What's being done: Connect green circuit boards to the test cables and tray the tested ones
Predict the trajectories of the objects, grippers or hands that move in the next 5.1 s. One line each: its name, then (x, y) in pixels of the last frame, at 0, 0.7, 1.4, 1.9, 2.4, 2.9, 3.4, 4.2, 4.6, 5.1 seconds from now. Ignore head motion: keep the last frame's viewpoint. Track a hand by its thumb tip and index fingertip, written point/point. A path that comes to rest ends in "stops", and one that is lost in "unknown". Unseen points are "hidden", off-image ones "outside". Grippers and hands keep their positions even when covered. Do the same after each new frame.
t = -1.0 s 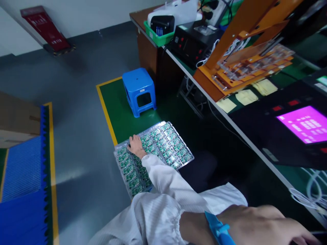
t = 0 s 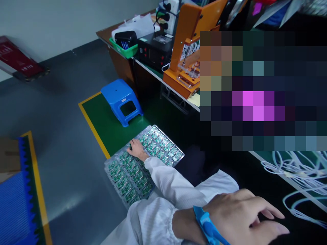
green circuit board: hidden hidden hidden hidden (213, 136) (308, 173) outside outside outside outside
left hand: (308, 241)/(294, 224) (288, 224)/(288, 219) (289, 213)/(282, 211) (276, 176)/(257, 169) (233, 141)/(220, 128) (281, 173)/(298, 166) outside outside outside outside
right hand: (128, 148)/(130, 144) (139, 141)/(143, 133) (141, 133)/(143, 132) (157, 125)/(155, 129) (214, 129)/(208, 132) outside/(316, 167) outside outside outside outside

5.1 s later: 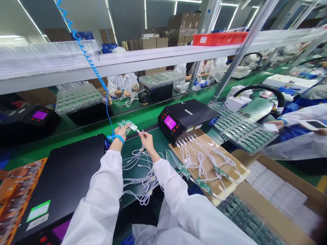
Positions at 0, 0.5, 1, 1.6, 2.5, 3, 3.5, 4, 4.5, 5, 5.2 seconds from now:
green circuit board: (132, 127) (134, 126) (134, 126) (136, 126) (143, 127) (143, 128) (144, 129) (141, 138) (137, 138) (133, 138) (132, 138)
left hand: (126, 121)/(127, 122) (128, 121)/(128, 122) (128, 121)/(129, 122) (133, 123)/(129, 122) (145, 131)/(141, 128) (143, 133)/(142, 129) (144, 133)/(143, 129) (144, 130)/(144, 132) unknown
right hand: (139, 132)/(138, 134) (141, 132)/(139, 134) (141, 132)/(139, 134) (140, 133)/(138, 134) (145, 131)/(143, 132) (145, 131)/(143, 131) (145, 130)/(143, 131) (147, 134)/(145, 135) (149, 135)/(147, 136) (146, 136)/(145, 137) (141, 134)/(140, 134)

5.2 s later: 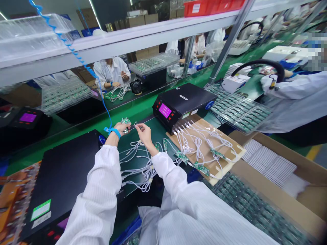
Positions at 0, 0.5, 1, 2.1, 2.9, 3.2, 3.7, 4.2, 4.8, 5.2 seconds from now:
green circuit board: (126, 131) (123, 138) (126, 135) (126, 135) (126, 135) (126, 135) (126, 135) (126, 135) hidden hidden
green circuit board: hidden (119, 125) (120, 123) (131, 122) (131, 120) stops
white test cable: hidden hidden (129, 153) (139, 138) (138, 135) (139, 135) (141, 134) (144, 127) (140, 129) (140, 129)
left hand: (127, 118)/(129, 120) (117, 114)/(120, 116) (116, 113)/(121, 116) (128, 114)/(129, 116) (127, 114)/(127, 115) (128, 114)/(128, 115) (132, 117)/(130, 118) (133, 119)/(129, 118) (136, 119)/(133, 120) (137, 121)/(133, 121)
right hand: (135, 126)/(135, 126) (121, 145)/(121, 142) (128, 151)/(126, 151) (135, 126)/(135, 126) (135, 125)/(135, 125) (134, 124)/(135, 125) (136, 124)/(136, 124) (141, 122)/(141, 120) (136, 118)/(135, 118) (137, 118)/(135, 118)

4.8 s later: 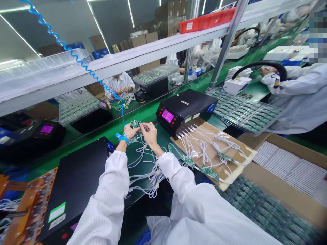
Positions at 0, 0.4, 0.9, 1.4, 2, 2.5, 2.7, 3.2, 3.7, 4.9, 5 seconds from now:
green circuit board: (136, 125) (136, 125) (137, 126) (135, 132) (137, 136) (136, 138) (136, 137) (133, 139) (133, 142) hidden hidden
green circuit board: hidden hidden hidden hidden (137, 127) (136, 126) (135, 127) (116, 128) (124, 130) (142, 138) (143, 138)
white test cable: hidden hidden hidden hidden hidden hidden hidden hidden (145, 149) (149, 152) (152, 151)
left hand: (141, 126)/(138, 127) (142, 127)/(138, 128) (143, 127)/(138, 129) (141, 123)/(139, 124) (141, 126)/(142, 127) (142, 126)/(140, 127) (139, 126)/(139, 127) (112, 119)/(115, 119) (119, 123)/(122, 124) (140, 132)/(141, 133) (141, 132)/(142, 134)
right hand: (141, 125)/(140, 124) (142, 124)/(140, 124) (142, 124)/(140, 125) (145, 124)/(145, 125) (143, 127)/(142, 129) (141, 142)/(140, 139) (141, 141)/(139, 138) (140, 141)/(138, 137) (145, 149)/(144, 147) (147, 150)/(146, 152) (148, 147)/(147, 151)

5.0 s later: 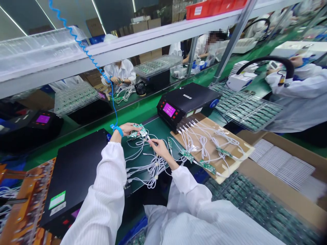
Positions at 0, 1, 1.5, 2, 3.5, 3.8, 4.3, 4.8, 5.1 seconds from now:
green circuit board: (143, 131) (144, 132) (143, 133) (144, 133) (145, 137) (145, 137) (144, 138) stops
left hand: (141, 125)/(142, 127) (142, 130)/(141, 129) (144, 133)/(140, 132) (145, 131)/(141, 131) (153, 138)/(153, 137) (154, 137)/(153, 136) (157, 135)/(153, 134) (155, 135)/(152, 135) (152, 133)/(149, 137)
right hand: (148, 140)/(146, 144) (148, 141)/(146, 145) (148, 142)/(149, 149) (147, 142)/(147, 143) (155, 138)/(154, 138) (155, 136)/(154, 137) (157, 133)/(155, 134) (154, 134)/(153, 135) (152, 136)/(150, 133)

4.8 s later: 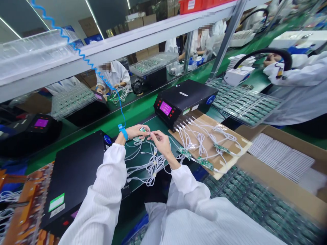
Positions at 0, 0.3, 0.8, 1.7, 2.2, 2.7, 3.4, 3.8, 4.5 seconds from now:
green circuit board: (144, 129) (137, 131) (129, 133) (143, 134) (144, 134) (144, 133) (143, 135) (146, 135) (135, 153)
white test cable: (152, 142) (151, 141) (146, 145) hidden hidden hidden hidden hidden hidden
white test cable: hidden hidden hidden (148, 153) (152, 146) (151, 146) (151, 147) (153, 149) (156, 156)
left hand: (151, 135)/(149, 134) (148, 133)/(145, 136) (138, 123)/(137, 126) (144, 130)/(143, 129) (144, 128)/(143, 129) (145, 131)/(142, 130) (145, 133)/(142, 131) (149, 136)/(144, 132) (140, 153)/(133, 149)
right hand: (150, 133)/(149, 135) (148, 136)/(147, 133) (144, 140)/(143, 139) (148, 152)/(147, 153) (151, 145)/(151, 150) (150, 145)/(150, 150) (150, 145)/(149, 149) (153, 146)/(148, 149) (158, 158)/(152, 153)

